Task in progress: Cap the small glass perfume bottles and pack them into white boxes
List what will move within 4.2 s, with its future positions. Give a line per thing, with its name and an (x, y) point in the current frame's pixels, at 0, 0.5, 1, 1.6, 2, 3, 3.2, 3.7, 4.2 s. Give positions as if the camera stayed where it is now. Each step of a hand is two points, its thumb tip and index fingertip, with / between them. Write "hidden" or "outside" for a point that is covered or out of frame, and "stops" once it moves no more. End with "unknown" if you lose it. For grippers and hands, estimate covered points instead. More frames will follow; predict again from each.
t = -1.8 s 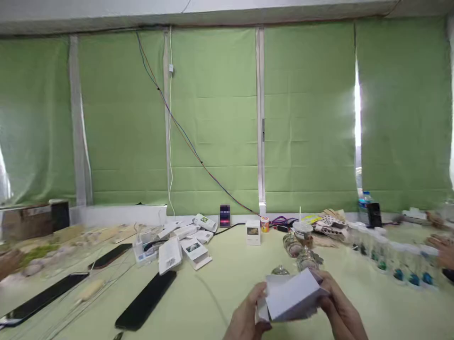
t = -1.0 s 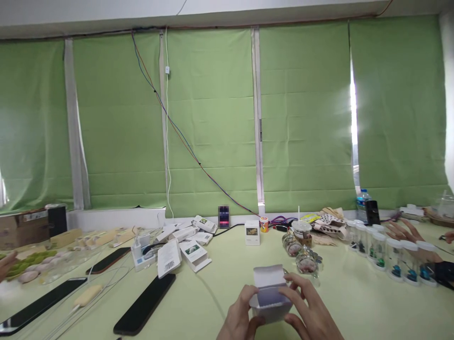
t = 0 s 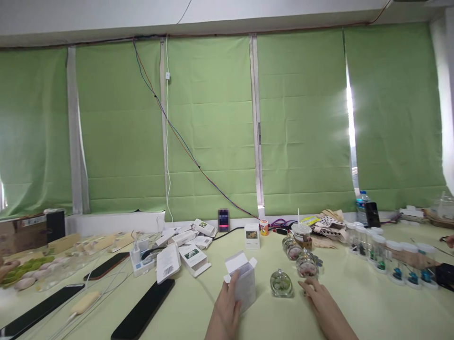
round glass perfume bottle: (282, 283) (282, 283) (281, 283) (291, 304) (293, 308) (292, 313) stops
silver spray pump: hidden hidden hidden (300, 289) (303, 294) (303, 299) stops
left hand: (237, 302)/(238, 274) (271, 313)/(274, 287) (288, 293)/(280, 278) (300, 300)/(299, 290) (301, 305)/(300, 295) (301, 308)/(301, 298) (301, 308)/(301, 299) (302, 309)/(302, 300) (302, 311)/(303, 296)
right hand: (311, 296)/(298, 285) (306, 295)/(303, 303) (304, 291)/(303, 296) (305, 288)/(301, 286) (305, 291)/(300, 290) (304, 297)/(301, 295) (305, 298)/(302, 298) (303, 297)/(304, 302) (302, 292)/(309, 308)

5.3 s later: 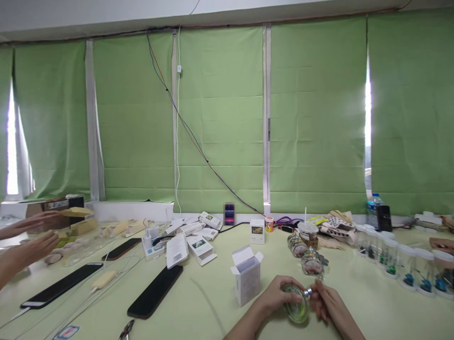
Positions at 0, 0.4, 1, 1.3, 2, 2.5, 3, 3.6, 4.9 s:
right hand: (314, 278)/(308, 294) (306, 290)/(303, 289) (305, 289)/(310, 301) (304, 288)/(313, 306) (310, 281)/(311, 305) (311, 283)/(303, 282) (311, 283)/(304, 290) (310, 282)/(306, 294) (319, 280)/(317, 276)

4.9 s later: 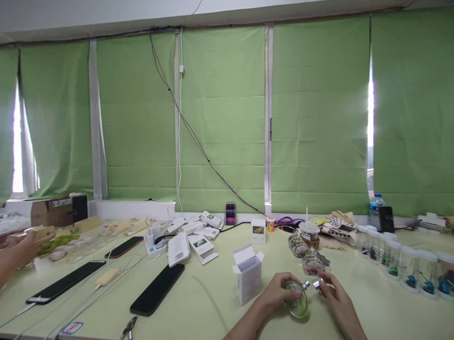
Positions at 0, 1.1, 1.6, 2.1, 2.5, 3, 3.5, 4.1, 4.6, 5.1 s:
white perfume box: (250, 279) (250, 279) (250, 279) (250, 279) (250, 279) (250, 279) (250, 279) (250, 279) (248, 274) (266, 289)
round glass perfume bottle: (297, 299) (299, 297) (299, 296) (300, 296) (301, 295) (302, 297) (301, 295) (302, 293) (299, 294) (305, 287)
silver bottle cap: (316, 283) (302, 274) (302, 275) (306, 277) (304, 275) (303, 277) (302, 275) (303, 281) (308, 287) (314, 295)
left hand: (305, 297)/(303, 287) (303, 300)/(297, 273) (294, 280)/(300, 269) (308, 318)/(305, 269) (308, 319)/(304, 269) (308, 319)/(294, 261) (302, 297)/(294, 263) (308, 305)/(300, 273) (248, 285)/(235, 262) (254, 305)/(258, 290)
right hand: (320, 280)/(318, 276) (305, 318)/(305, 266) (302, 310)/(306, 266) (305, 311)/(307, 267) (308, 311)/(306, 268) unknown

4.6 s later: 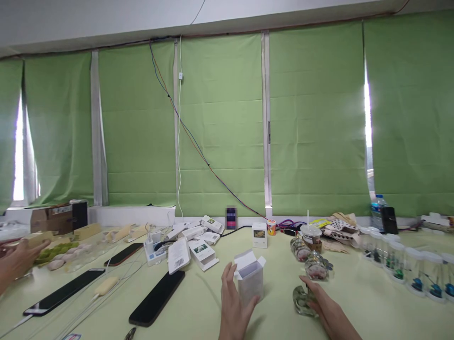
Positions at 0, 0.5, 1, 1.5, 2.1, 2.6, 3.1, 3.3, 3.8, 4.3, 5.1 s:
white perfume box: (250, 280) (269, 296) (275, 309) (279, 316) (274, 306) (263, 294) (263, 297) (260, 296) (263, 298) (264, 299) (265, 301)
round glass perfume bottle: (304, 300) (309, 293) (305, 310) (281, 319) (273, 309) (261, 294) hidden hidden hidden hidden hidden
silver bottle cap: (312, 293) (319, 302) (327, 314) hidden hidden hidden hidden hidden (262, 283) stops
left hand: (250, 292)/(236, 268) (257, 313)/(261, 297) (264, 320)/(269, 308) (264, 325)/(269, 309) (261, 326)/(266, 301) (255, 321)/(258, 287) (254, 306)/(243, 280) (253, 302)/(240, 284) (253, 310)/(253, 285) stops
right hand: (313, 300)/(301, 279) (319, 299)/(316, 282) (325, 315)/(315, 304) (297, 332)/(294, 324) (287, 313)/(279, 301) (267, 302)/(261, 289) (286, 295)/(287, 275) (286, 288)/(283, 275) (277, 298)/(271, 276) (277, 299)/(270, 282) (292, 276)/(279, 264)

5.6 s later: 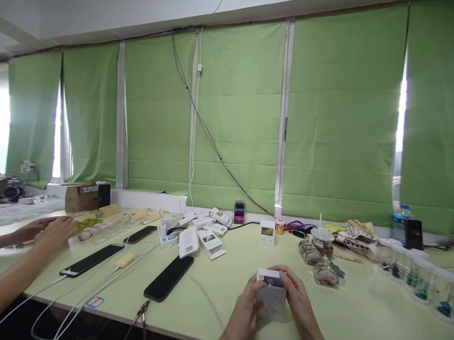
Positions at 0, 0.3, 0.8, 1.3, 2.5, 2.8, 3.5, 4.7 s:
left hand: (259, 306)/(268, 287) (261, 307)/(269, 288) (260, 308)/(269, 287) (260, 306)/(269, 287) (258, 301)/(265, 280) (259, 300)/(265, 280) (261, 302)/(266, 283) (260, 315)/(271, 283)
right hand: (280, 271)/(272, 273) (282, 279)/(272, 279) (283, 278)/(272, 280) (282, 274)/(273, 281) (282, 288)/(280, 279) (283, 290)/(277, 279) stops

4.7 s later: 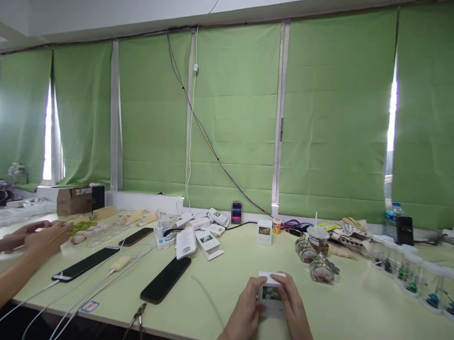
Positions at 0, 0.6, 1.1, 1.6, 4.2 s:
left hand: (257, 314)/(268, 282) (258, 320)/(264, 277) (264, 303)/(263, 291) (255, 304)/(258, 279) (250, 230)/(244, 217)
right hand: (280, 286)/(272, 279) (280, 287)/(276, 273) (271, 298)/(272, 277) (277, 300)/(269, 273) unknown

